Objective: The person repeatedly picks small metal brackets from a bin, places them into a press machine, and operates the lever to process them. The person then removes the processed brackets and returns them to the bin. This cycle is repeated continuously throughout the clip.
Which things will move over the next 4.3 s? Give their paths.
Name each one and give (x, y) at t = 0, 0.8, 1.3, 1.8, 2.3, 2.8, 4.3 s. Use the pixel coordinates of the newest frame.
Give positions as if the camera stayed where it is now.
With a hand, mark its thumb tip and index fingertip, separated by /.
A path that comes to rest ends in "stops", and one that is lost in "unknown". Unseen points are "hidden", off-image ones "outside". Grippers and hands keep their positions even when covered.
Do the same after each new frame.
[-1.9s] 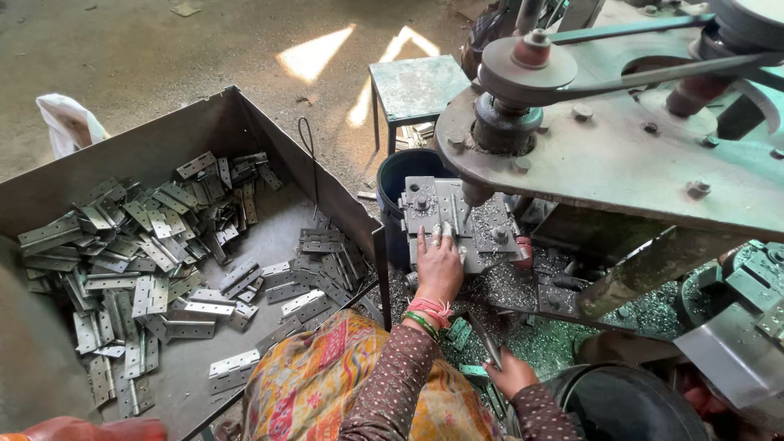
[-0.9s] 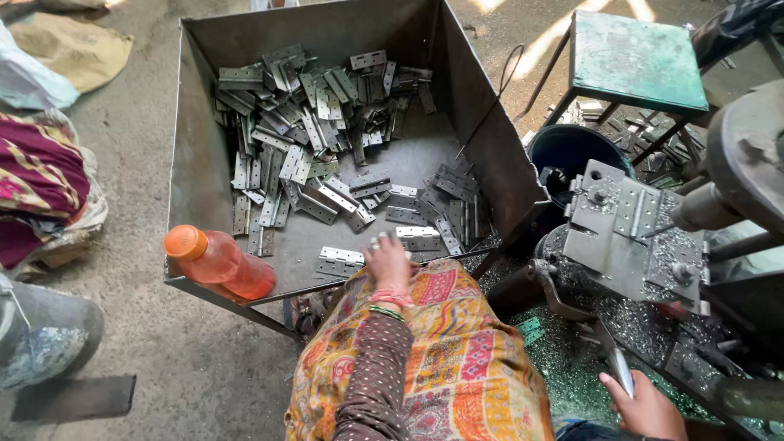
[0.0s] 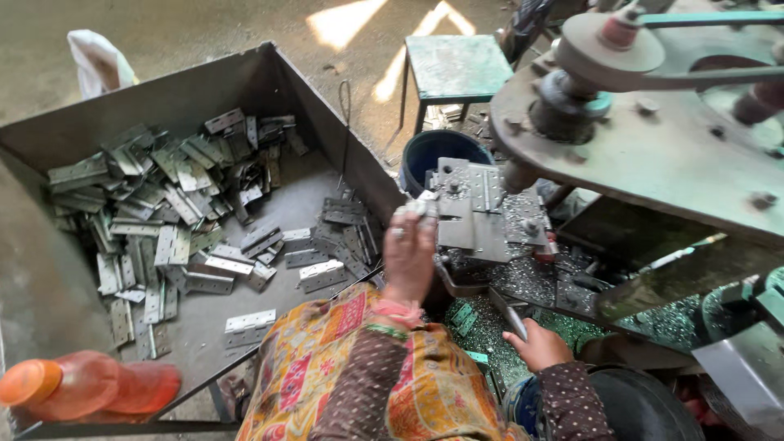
steel hinge bracket: (423, 211) (494, 225) (494, 209) (499, 211) (496, 207) (493, 191) (490, 224)
left hand: (423, 239)/(426, 218) (500, 241)/(479, 221) (489, 239)/(481, 229) (486, 239)/(480, 224) (490, 234)/(482, 229) (487, 228)/(481, 223) (493, 240)/(476, 206)

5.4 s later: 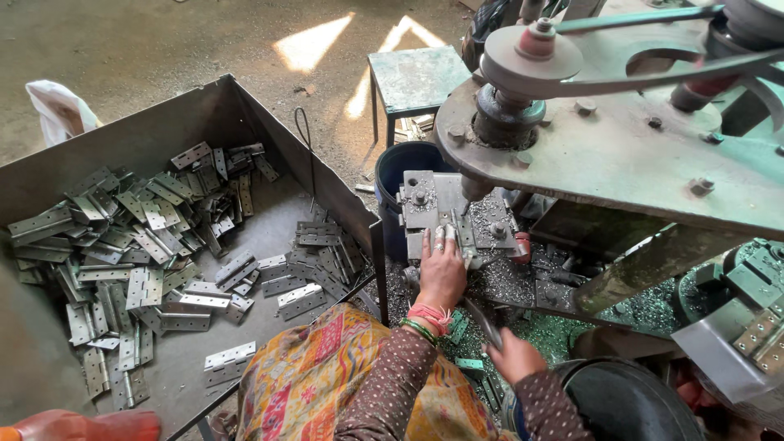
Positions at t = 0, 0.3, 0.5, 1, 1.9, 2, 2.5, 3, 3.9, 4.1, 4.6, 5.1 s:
metal press lever: (485, 325) (484, 329) (487, 320) (487, 324) (482, 340) (485, 331) (483, 340) (487, 341) (494, 321) (498, 316) (492, 313) (489, 322)
steel hinge bracket: (457, 238) (457, 231) (458, 234) (456, 231) (451, 219) (453, 220) (452, 217) (454, 217) (453, 198) stops
steel hinge bracket: (229, 364) (229, 364) (229, 364) (229, 364) (229, 364) (229, 364) (229, 364) (229, 364) (218, 368) (235, 355) (259, 324) (452, 254)
left hand: (456, 257)/(451, 233) (464, 256)/(455, 246) (460, 263)/(453, 255) (458, 253)/(452, 246) (458, 253)/(449, 246) (459, 253)/(448, 246) (460, 254)/(449, 249) (458, 252)/(450, 249) (242, 349)/(218, 343) (237, 353)/(210, 345) (282, 318)/(285, 308) (459, 283)/(465, 262)
right hand: (485, 346)/(502, 346) (485, 350)/(501, 348) (487, 347)/(504, 347) (487, 351)/(505, 350) (482, 358)/(501, 358) (484, 355)/(503, 355) (484, 359)/(500, 356) (483, 359)/(500, 356) (490, 343)/(512, 344) (492, 343)/(513, 338) (493, 337)/(515, 337) (488, 346)/(510, 346)

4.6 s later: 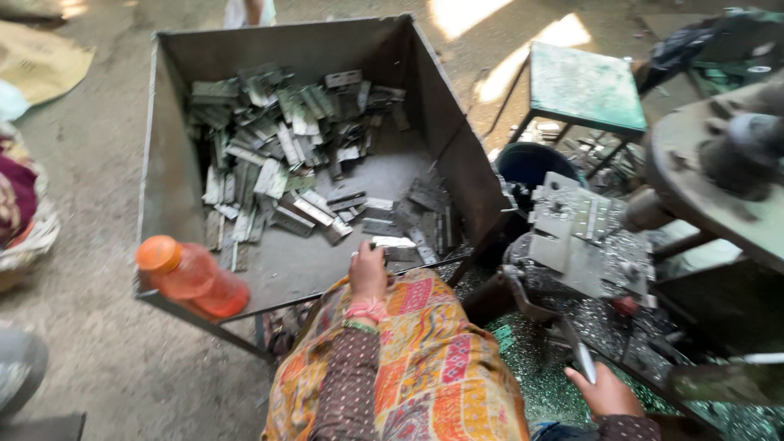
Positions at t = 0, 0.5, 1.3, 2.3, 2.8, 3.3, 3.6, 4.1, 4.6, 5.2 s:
metal press lever: (577, 347) (573, 354) (563, 363) (558, 367) (556, 372) (552, 370) (570, 357) (579, 355) (578, 355) (558, 369)
steel hinge bracket: (374, 254) (615, 275) (615, 260) (615, 247) (611, 238) (608, 222) (612, 240) (632, 282) (592, 261) (603, 258)
left hand: (380, 256)/(386, 248) (579, 305)/(596, 288) (583, 281)/(583, 260) (580, 277)/(580, 262) (587, 266)/(581, 255) (584, 257)/(579, 252) (587, 275)/(581, 267) (618, 300)/(613, 289) (589, 284)/(566, 246) (591, 281)/(587, 256)
right hand: (568, 369)/(591, 381) (563, 376)/(585, 387) (554, 382)/(568, 391) (544, 387)/(559, 393) (545, 389)/(560, 392) (543, 387)/(558, 395) (561, 378)/(577, 390) (570, 372)/(588, 381) (568, 373)/(588, 384) (550, 387)/(563, 393)

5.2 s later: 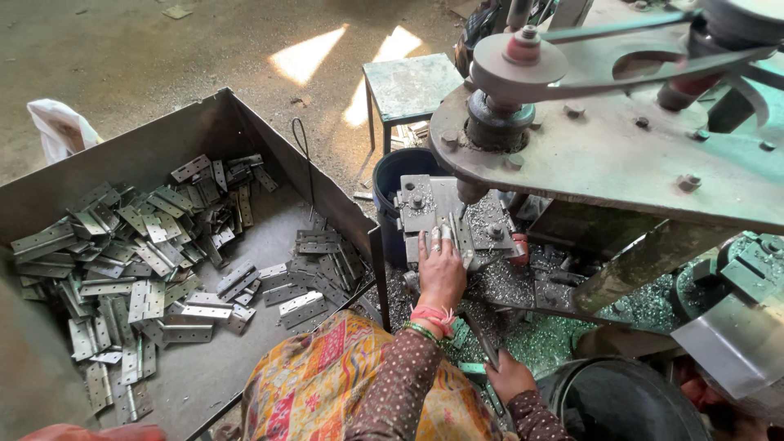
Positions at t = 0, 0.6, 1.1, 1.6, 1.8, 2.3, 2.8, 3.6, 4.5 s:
metal press lever: (484, 339) (482, 340) (482, 343) (486, 340) (489, 335) (499, 324) (502, 320) (492, 328) (489, 321)
steel hinge bracket: (456, 234) (454, 226) (450, 216) (447, 204) stops
steel hinge bracket: (303, 309) (303, 309) (303, 309) (303, 309) (303, 309) (299, 302) (297, 308) (342, 259) (454, 235)
left hand: (459, 256)/(449, 237) (455, 252)/(449, 235) (455, 248)/(447, 239) (457, 242)/(451, 230) (437, 261)/(432, 251) (323, 306)/(321, 292) (300, 308)/(278, 290) (352, 284)/(356, 265) (459, 258)/(451, 241)
right hand: (483, 359)/(498, 358) (481, 358)/(493, 357) (481, 361)/(495, 361) (485, 357)/(500, 353) (485, 356)/(498, 353) (497, 348)/(517, 352) (500, 345)/(520, 346) (493, 350)/(513, 349) (487, 347)/(508, 346)

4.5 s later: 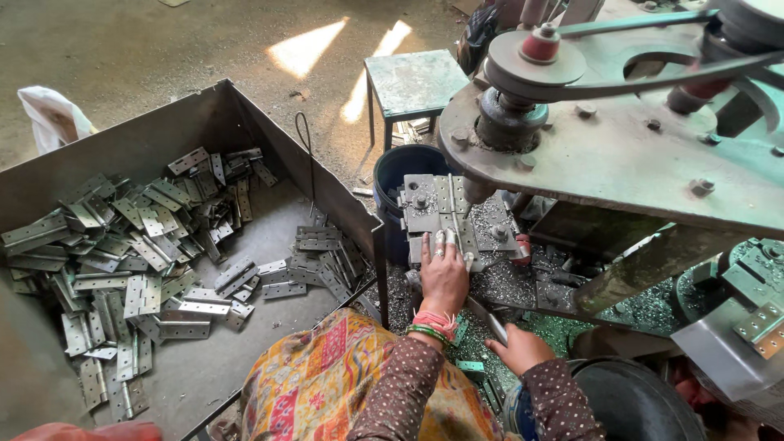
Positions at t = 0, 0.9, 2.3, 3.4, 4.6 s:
metal press lever: (490, 321) (489, 337) (495, 319) (489, 322) (486, 321)
steel hinge bracket: (457, 235) (457, 226) (470, 270) (462, 241) (454, 221)
left hand: (461, 258)/(452, 241) (458, 255)/(453, 245) (466, 296)/(464, 276) (466, 261)/(459, 236) (454, 251)/(451, 238)

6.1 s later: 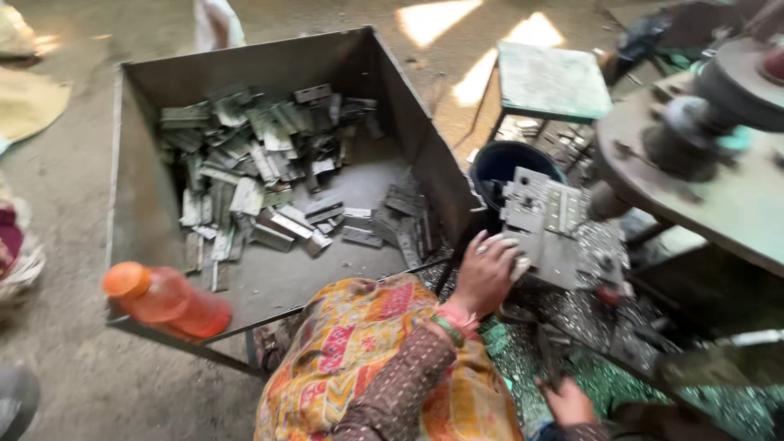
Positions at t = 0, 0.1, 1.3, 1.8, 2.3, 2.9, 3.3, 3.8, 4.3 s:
metal press lever: (549, 356) (565, 350) (561, 344) (553, 340) (556, 348) (542, 353) (541, 359) stops
steel hinge bracket: hidden hidden (342, 259) (426, 252) (563, 260) (563, 241) (561, 234) (561, 223) (559, 211)
left hand: (519, 261)/(516, 247) (436, 254)/(431, 229) (361, 269)/(336, 248) (430, 266)/(444, 251) (550, 285)/(560, 256) (548, 268)/(548, 254) (551, 264)/(548, 249) (551, 252)/(547, 244) (550, 246)/(545, 241)
right hand: (538, 374)/(556, 374) (554, 370)/(574, 377) (554, 363)/(576, 373) (545, 360)/(567, 366) (548, 367)/(571, 373) (535, 370)/(552, 377) (534, 377)/(552, 379) stops

